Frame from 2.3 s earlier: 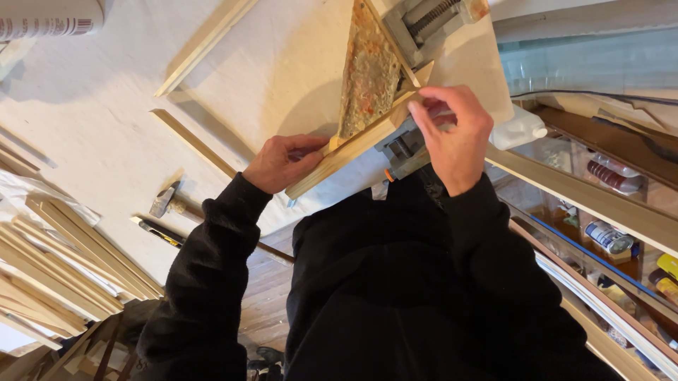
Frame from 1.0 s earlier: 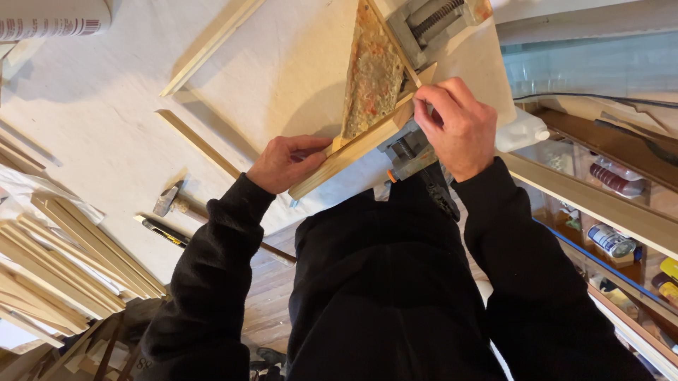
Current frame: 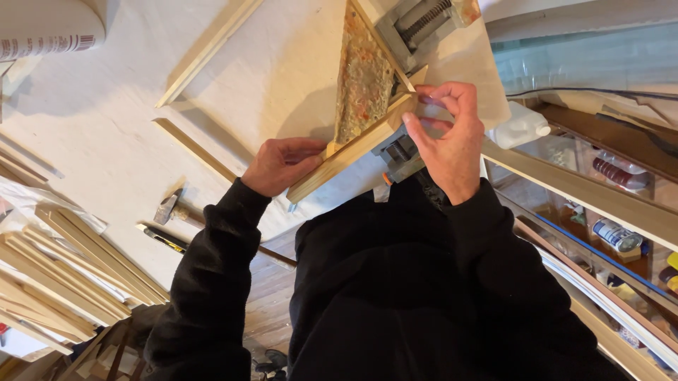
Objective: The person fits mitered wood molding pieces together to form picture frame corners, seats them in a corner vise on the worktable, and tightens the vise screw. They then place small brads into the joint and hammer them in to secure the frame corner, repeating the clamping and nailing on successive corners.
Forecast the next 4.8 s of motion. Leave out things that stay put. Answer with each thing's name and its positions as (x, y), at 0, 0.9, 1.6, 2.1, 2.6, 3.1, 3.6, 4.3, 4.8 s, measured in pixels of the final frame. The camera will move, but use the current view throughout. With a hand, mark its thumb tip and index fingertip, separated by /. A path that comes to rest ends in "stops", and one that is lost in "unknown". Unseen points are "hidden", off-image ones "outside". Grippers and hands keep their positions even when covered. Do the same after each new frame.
right hand: (407, 113)/(438, 89) (406, 106)/(438, 83) (422, 114)/(452, 83) (488, 117)/(505, 109) (502, 143)/(485, 149) (441, 198)/(451, 181) (443, 201)/(451, 181) (447, 189)/(426, 202) (441, 200)/(443, 192)

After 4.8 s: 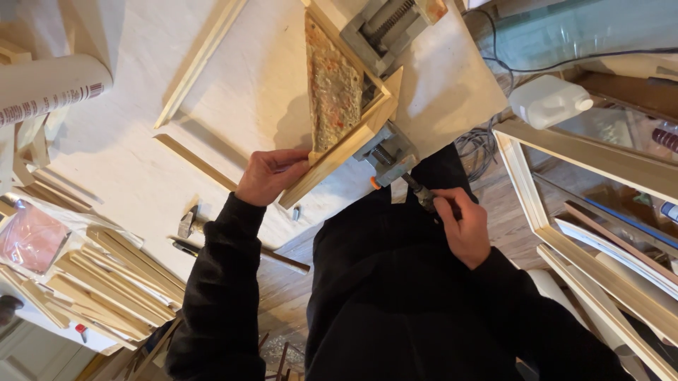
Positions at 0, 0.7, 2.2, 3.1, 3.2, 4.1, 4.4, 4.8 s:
black vise screw handle: (428, 199) (430, 194) (426, 188) (426, 188) (428, 186) (418, 192) (415, 184) (411, 178)
mitered wood molding piece: (342, 148) (342, 144) (338, 148) (341, 151) (343, 146) (379, 96) (380, 88) (347, 133)
left hand: (305, 165)/(310, 152) (304, 164)/(309, 150) (303, 163)/(308, 148) (302, 166)/(307, 153) (303, 165)/(307, 152) (382, 143)/(367, 108) (379, 141)/(370, 109) (382, 135)/(364, 98)
right hand: (436, 201)/(438, 191) (425, 195)/(432, 181) (411, 102)/(409, 81) (444, 181)/(440, 171) (419, 195)/(424, 177) (402, 195)/(414, 185) (400, 184)/(416, 187) (401, 189)/(417, 197)

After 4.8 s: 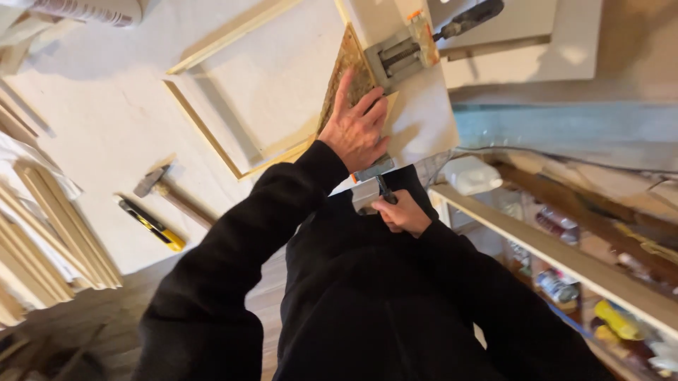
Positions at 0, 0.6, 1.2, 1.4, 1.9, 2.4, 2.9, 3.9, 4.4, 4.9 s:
black vise screw handle: (388, 195) (382, 213) (393, 198) (388, 198) (379, 225) stops
black vise screw handle: (471, 18) (464, 40) (471, 32) (465, 29) (428, 65) stops
strip of metal brads: (271, 198) (271, 198) (271, 198) (271, 198) (273, 197) (314, 260) (290, 295) (350, 278) (346, 286) (341, 276)
mitered wood molding piece: (358, 129) (313, 158) stops
left hand: (385, 143)/(380, 109) (401, 211)/(399, 218) (401, 188)/(402, 195) (401, 186)/(400, 192) (283, 200)/(272, 193) (316, 269)/(309, 261) (292, 304)/(285, 297) (348, 288)/(345, 272) (350, 289)/(353, 279) (337, 276)/(341, 266)
right hand: (375, 204)/(386, 214) (460, 59)/(480, 34) (472, 49)/(478, 35) (469, 46)/(475, 28) (459, 133)/(457, 132) (357, 250)/(348, 264) (391, 365)/(340, 318) (355, 281)/(332, 285) (350, 291)/(331, 296) (338, 285)/(327, 278)

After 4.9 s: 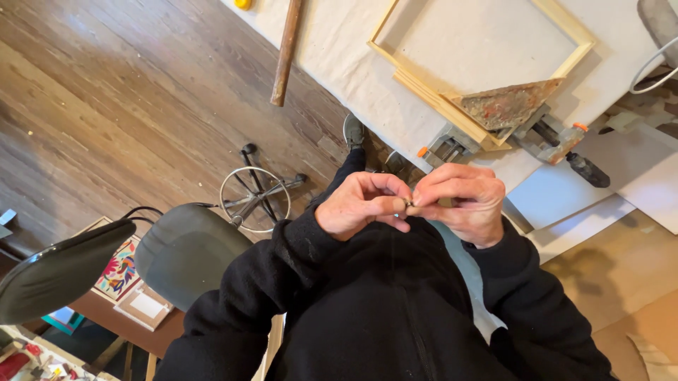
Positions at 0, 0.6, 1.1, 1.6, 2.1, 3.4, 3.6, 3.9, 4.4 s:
wooden-handled hammer: (288, 48) (288, 48) (288, 48) (288, 48) outside (518, 148) (515, 153) stops
strip of metal brads: (407, 205) (375, 126) (352, 69) stops
small brad nail: hidden (451, 146) (413, 141) (404, 158) (402, 167) (491, 145) stops
left hand: (398, 200)/(406, 198) (372, 92)/(373, 83) (378, 126)/(382, 111) (396, 161)/(398, 154) (246, 49)/(243, 51) (476, 153)/(479, 148) (475, 153)/(481, 146) stops
right hand: (412, 209)/(418, 197) (461, 147)/(451, 150) (422, 148)/(421, 144) (408, 162)/(409, 157) (409, 177)/(408, 165) (495, 151)/(510, 144) stops

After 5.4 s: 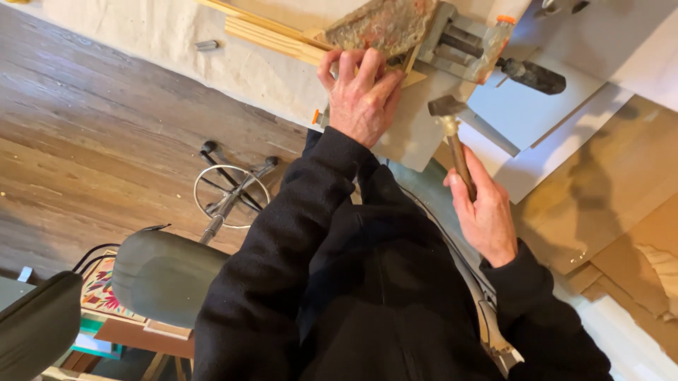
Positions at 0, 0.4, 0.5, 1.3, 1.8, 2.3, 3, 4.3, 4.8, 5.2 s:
wooden-handled hammer: (457, 148) (437, 129) (432, 126) (434, 123) (497, 164) (451, 172) (450, 120) (445, 117) (481, 131) (366, 92)
left hand: (401, 82)/(399, 74) (399, 80)/(396, 72) (398, 80)/(394, 72) (396, 76)/(393, 69) (403, 82)/(401, 9) (390, 65)/outside (386, 66)/outside (386, 69)/outside (385, 70)/outside (389, 149)/(373, 103)
right hand: (453, 178)/(461, 141) (438, 152)/(449, 115) (436, 150)/(447, 113) (438, 144)/(450, 109) (485, 180)/(497, 139) (464, 200)/(466, 176) (462, 167)/(470, 143) (464, 164)/(471, 143) (479, 173)/(479, 158) (399, 176)/(397, 138)

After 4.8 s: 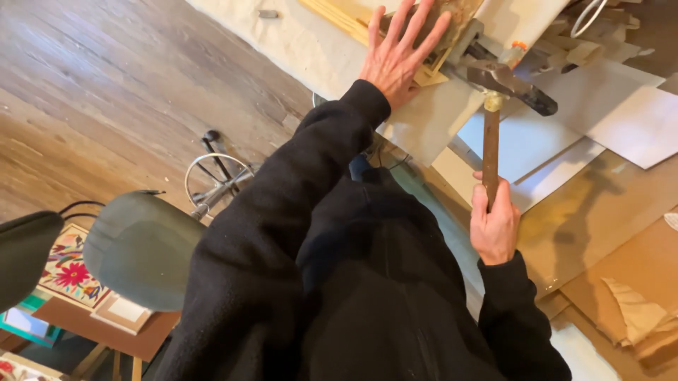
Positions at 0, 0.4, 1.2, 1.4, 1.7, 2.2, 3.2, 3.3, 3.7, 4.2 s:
wooden-handled hammer: (492, 138) (416, 63) outside outside stops
black vise screw handle: hidden hidden (352, 158) (353, 153) (348, 163) (353, 159) (342, 168) (349, 159) (341, 164) hidden
black vise screw handle: (538, 99) (538, 99) (542, 125) (536, 119) (532, 118) (549, 123) (555, 126) (554, 121) (548, 127) (561, 110)
mitered wood molding piece: (347, 23) (347, 23) (347, 23) (347, 23) (347, 23) (347, 23) (347, 23) (347, 23) (347, 23) (391, 33)
left hand: (414, 78)/(445, 9) (413, 129)/(407, 88) outside (357, 156)/(346, 146) (367, 166)/(355, 179) (369, 169)/(357, 169) (343, 157)/(356, 168) (351, 158)/(350, 161) (335, 151)/(353, 164) (430, 81)/(416, 8)
right hand: (477, 182)/(479, 170) (413, 159)/(420, 124) (517, 139)/(532, 140) (513, 136)/(523, 143) (519, 127)/(537, 141) (562, 111)/(539, 132) (542, 134)/(573, 122) (573, 120)/(557, 122) (551, 137)/(552, 128) (601, 117)/(615, 107)

